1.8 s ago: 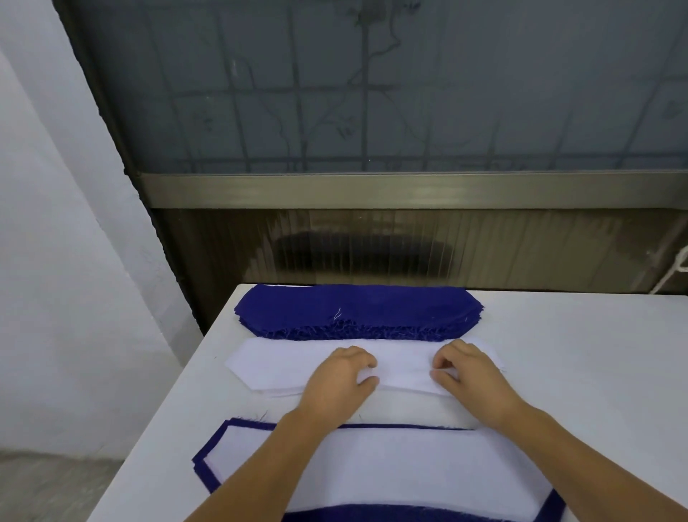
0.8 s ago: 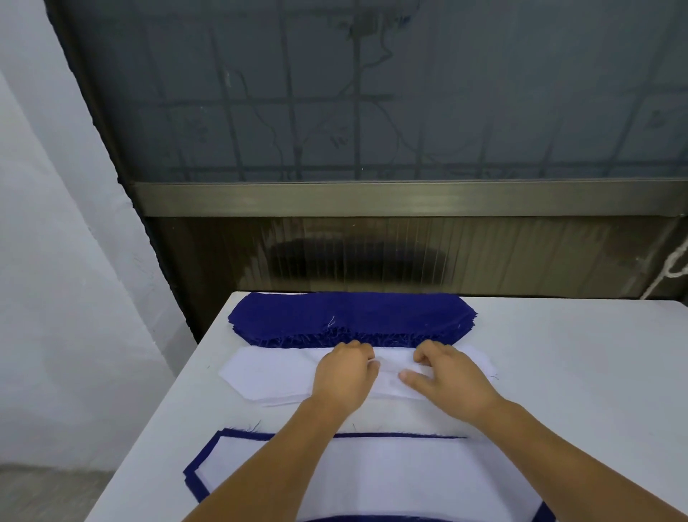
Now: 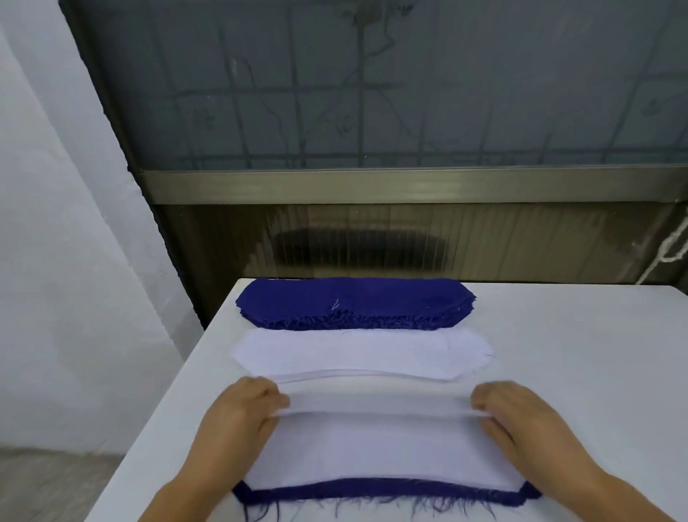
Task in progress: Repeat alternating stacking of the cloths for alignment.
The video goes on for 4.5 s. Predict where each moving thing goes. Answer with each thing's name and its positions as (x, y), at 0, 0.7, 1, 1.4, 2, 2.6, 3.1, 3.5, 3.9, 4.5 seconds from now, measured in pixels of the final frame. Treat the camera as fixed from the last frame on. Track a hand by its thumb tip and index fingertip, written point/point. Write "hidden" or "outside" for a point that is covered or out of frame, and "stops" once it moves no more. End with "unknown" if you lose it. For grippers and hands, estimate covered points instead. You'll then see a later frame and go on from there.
white cloth strip: (374, 405) (378, 434) (379, 430) (380, 438) (380, 432) (371, 321) (363, 349) stops
left hand: (273, 417)/(286, 408) (273, 450)/(283, 449) (274, 449)/(282, 450) (275, 453)/(289, 456) (269, 444)/(282, 443) (274, 339)/(283, 325) (259, 346)/(273, 355) (281, 314)/(300, 308) (373, 303)/(369, 287) (377, 280)/(375, 285)
right hand: (489, 413)/(476, 411) (514, 478)/(488, 454) (511, 475)/(489, 451) (514, 447)/(493, 449) (529, 457)/(508, 440) (476, 335)/(465, 327) (476, 357)/(470, 360) (428, 303)/(423, 297) (422, 297)/(421, 304) (393, 307)/(399, 289)

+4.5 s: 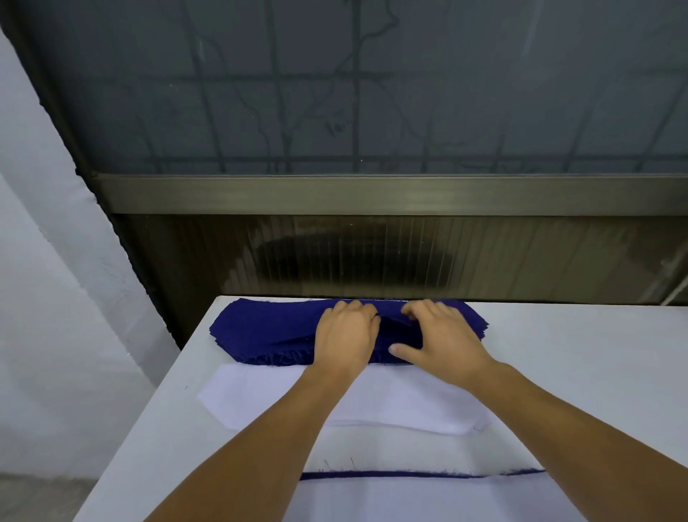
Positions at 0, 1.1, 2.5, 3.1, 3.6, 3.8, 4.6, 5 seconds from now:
white cloth strip: (357, 395) (357, 395) (357, 395) (357, 395) (359, 391) (360, 383) (370, 516) outside
blue cloth strip: (355, 319) (373, 460) outside stops
left hand: (375, 308)/(372, 312) (223, 466)/(231, 462) (310, 430)/(316, 421) (338, 396)/(336, 380) (357, 387)/(343, 371) (343, 371)/(341, 368) outside/(232, 516) outside
right hand: (394, 341)/(401, 317) (528, 468)/(526, 482) (481, 413)/(471, 407) (459, 400)/(463, 402) (467, 369)/(471, 386) (437, 384)/(444, 382) outside/(512, 521) outside

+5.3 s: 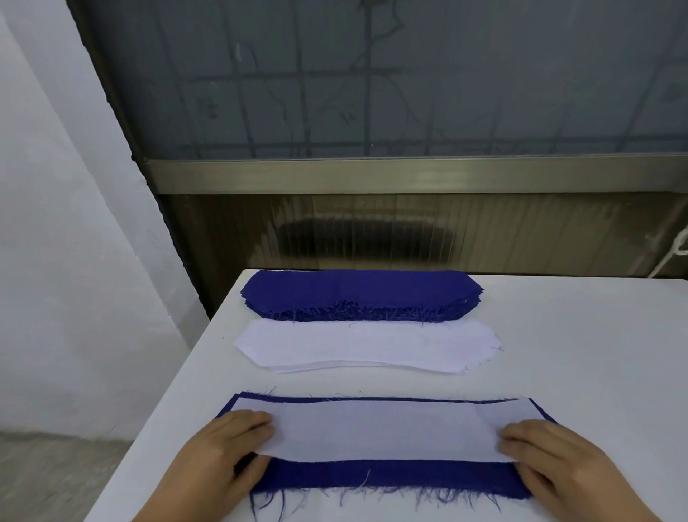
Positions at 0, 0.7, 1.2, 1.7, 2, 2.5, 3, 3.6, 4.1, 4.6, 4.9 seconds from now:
white cloth strip: (368, 342) (368, 342) (373, 341) (374, 340) (375, 338) (368, 333) (381, 425) (384, 430) (385, 434) stops
left hand: (269, 446)/(276, 441) (367, 362)/(375, 347) (403, 349)/(398, 338) (409, 341)/(401, 341) (398, 328)/(395, 331) (290, 333)/(295, 326) (273, 431)/(280, 434) (272, 446)/(289, 453) (281, 424)/(264, 439) (372, 310)/(375, 294) (389, 296)/(385, 283)
right hand: (516, 440)/(501, 445) (438, 352)/(438, 346) (438, 338)/(443, 350) (437, 328)/(444, 340) (415, 340)/(421, 330) (447, 333)/(443, 334) (504, 429)/(482, 436) (511, 432)/(495, 442) (518, 440)/(534, 445) (431, 292)/(428, 286) (423, 294)/(423, 294)

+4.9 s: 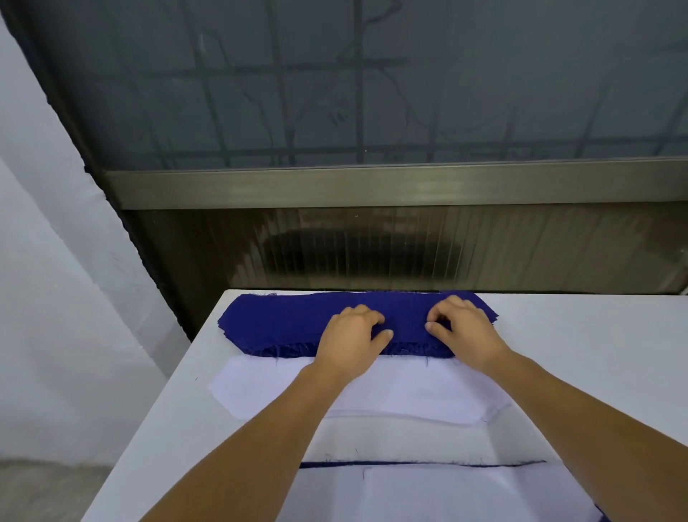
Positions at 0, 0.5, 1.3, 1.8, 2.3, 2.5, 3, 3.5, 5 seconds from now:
blue cloth strip: (358, 311) (361, 311) (384, 460) (381, 414) (383, 495) (382, 496) (387, 508) (394, 496) (394, 496)
blue cloth strip: hidden hidden (357, 320) (357, 320) (357, 320) (357, 320) (357, 320) (357, 320) (365, 305)
left hand: (389, 327)/(383, 310) (386, 306)/(386, 304) (303, 510)/(320, 502) (236, 422)/(248, 420) outside outside outside (338, 379)/(341, 365) (328, 307)/(334, 303)
right hand: (427, 323)/(427, 322) (417, 313)/(425, 320) outside (534, 431)/(531, 440) outside outside outside (454, 348)/(448, 341) (430, 312)/(427, 314)

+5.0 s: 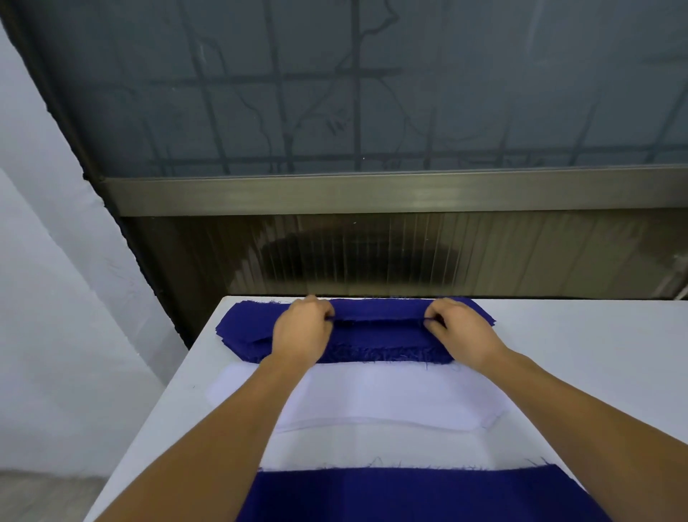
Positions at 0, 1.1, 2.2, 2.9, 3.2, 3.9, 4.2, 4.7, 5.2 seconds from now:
white cloth strip: (360, 393) (360, 393) (360, 393) (360, 393) (360, 393) (370, 389) (371, 387) (373, 421) outside
blue cloth strip: (363, 311) outside outside outside outside stops
left hand: (326, 314)/(333, 309) outside outside (287, 506)/(274, 521) (363, 412)/(370, 401) (395, 377)/(391, 387) (388, 375)/(388, 378) (246, 431)/(256, 419) outside
right hand: (428, 318)/(425, 320) outside outside (528, 498)/(555, 518) (453, 405)/(448, 399) (446, 375)/(463, 397) (418, 398)/(425, 384) (498, 428)/(495, 438) outside

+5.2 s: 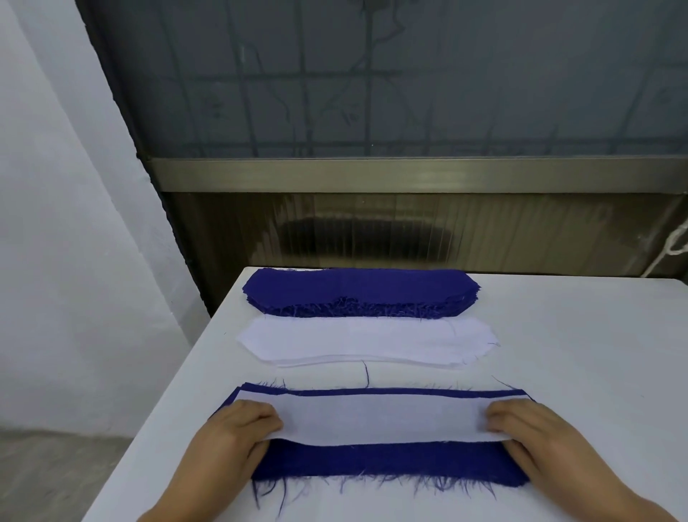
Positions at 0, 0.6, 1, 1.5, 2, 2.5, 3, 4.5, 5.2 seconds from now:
white cloth strip: (368, 339) (368, 339) (368, 339) (375, 334) (378, 328) (375, 368) (379, 420) (391, 426) (391, 426)
left hand: (265, 438)/(280, 435) (265, 419)/(254, 430) (376, 339)/(380, 329) (393, 336)/(389, 330) (337, 329)/(342, 329) (275, 380)/(282, 375) (263, 438)/(274, 432) (378, 301)/(380, 279) (385, 278)/(384, 276)
right hand: (508, 415)/(489, 427) (528, 432)/(531, 428) (428, 334)/(428, 331) (426, 320)/(432, 334) (435, 331)/(437, 335) (476, 375)/(469, 379) (496, 422)/(473, 421) (426, 292)/(424, 283) (419, 274)/(424, 287)

